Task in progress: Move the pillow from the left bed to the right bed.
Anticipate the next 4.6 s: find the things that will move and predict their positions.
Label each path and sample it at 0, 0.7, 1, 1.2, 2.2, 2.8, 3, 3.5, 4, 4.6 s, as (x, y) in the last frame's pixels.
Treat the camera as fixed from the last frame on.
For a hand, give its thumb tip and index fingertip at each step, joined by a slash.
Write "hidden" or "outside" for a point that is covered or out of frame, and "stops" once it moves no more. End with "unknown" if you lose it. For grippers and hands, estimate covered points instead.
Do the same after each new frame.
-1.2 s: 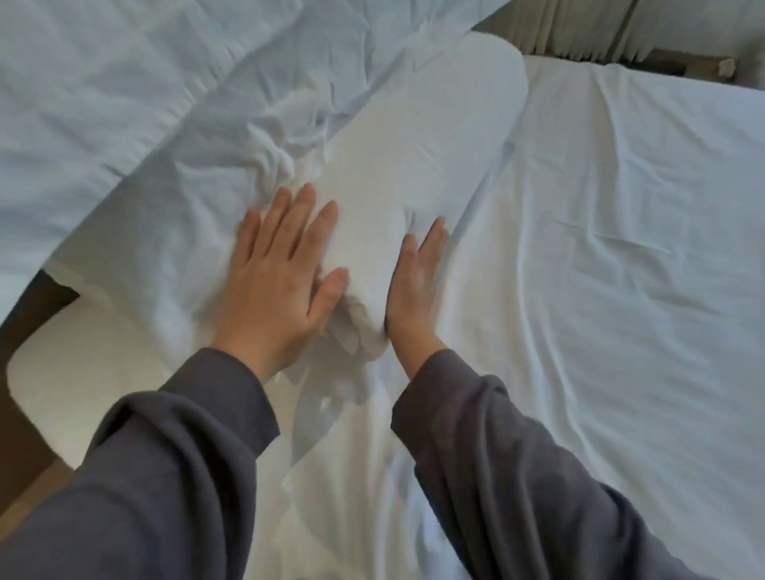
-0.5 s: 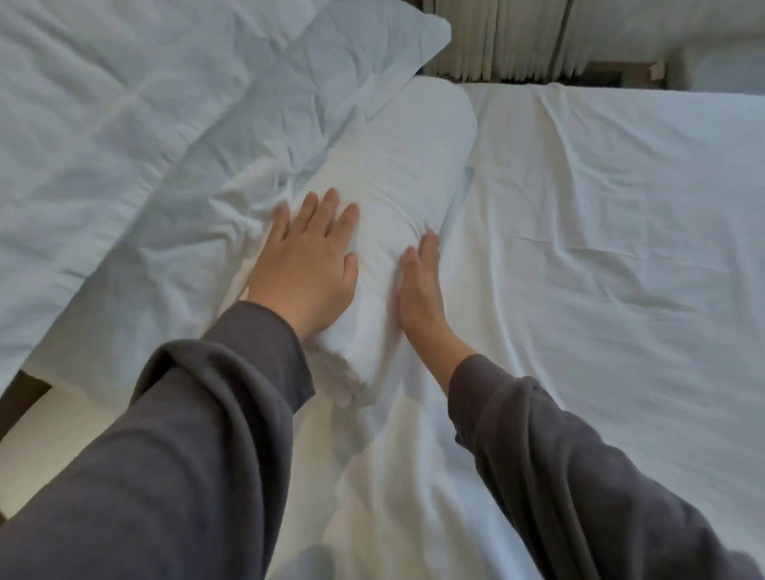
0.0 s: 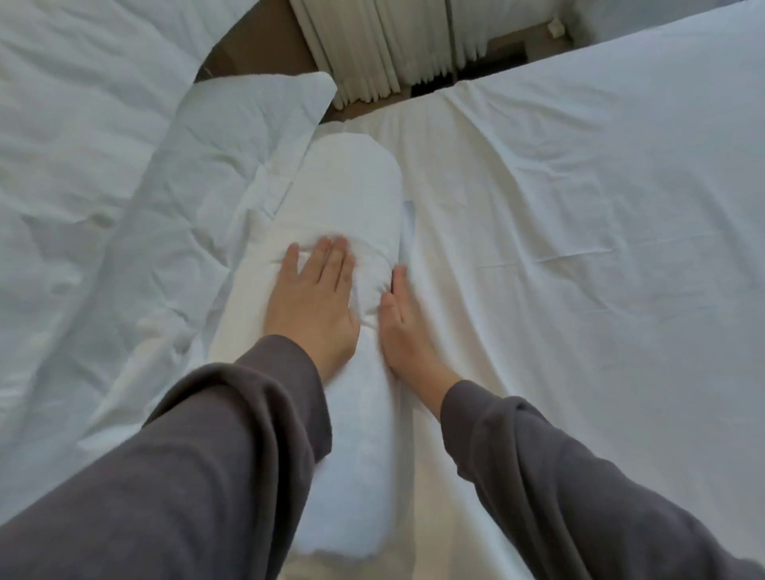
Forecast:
white rolled bolster pillow: (335, 287) (360, 283) (373, 287) (374, 289) (362, 283) (350, 288) (345, 282) (323, 315) (300, 360) (321, 316)
left hand: (351, 297)/(347, 239) (366, 210)/(361, 170) (364, 195)/(355, 159) (357, 208)/(348, 166) (363, 189)/(367, 156) (360, 242)/(366, 212) (349, 270)/(349, 224) (321, 359)/(320, 295) (297, 462)/(305, 366) (367, 480)/(412, 421)
right hand: (386, 291)/(402, 266) (377, 224)/(380, 202) (377, 204)/(379, 179) (373, 206)/(377, 186) (382, 205)/(382, 191) (376, 258)/(377, 230) (366, 291)/(377, 259) (360, 378)/(378, 336) (364, 462)/(372, 404) (384, 336)/(382, 305)

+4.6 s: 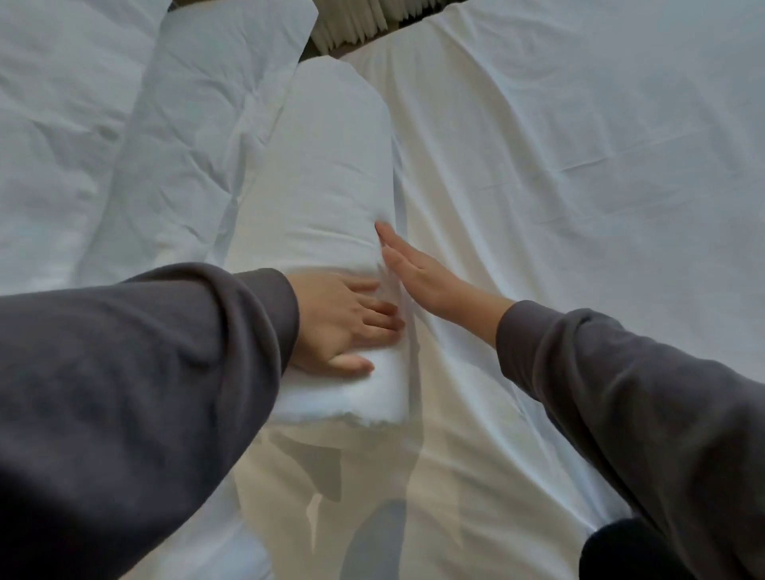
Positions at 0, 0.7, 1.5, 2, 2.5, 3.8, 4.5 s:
white rolled bolster pillow: (323, 221) (333, 216) (349, 218) (341, 208) (325, 213) (293, 301) (282, 312)
left hand: (375, 360)/(414, 323) (366, 191)/(393, 179) (366, 128)/(366, 101) (358, 161)/(358, 123) (356, 251)/(354, 198) (297, 453)/(301, 452) (333, 461)/(337, 392)
right hand: (384, 251)/(381, 226) (369, 248)/(393, 223) (373, 198)/(394, 180) (374, 190)/(390, 166) (378, 268)/(388, 236) (396, 393)/(382, 331) (354, 293)/(374, 260)

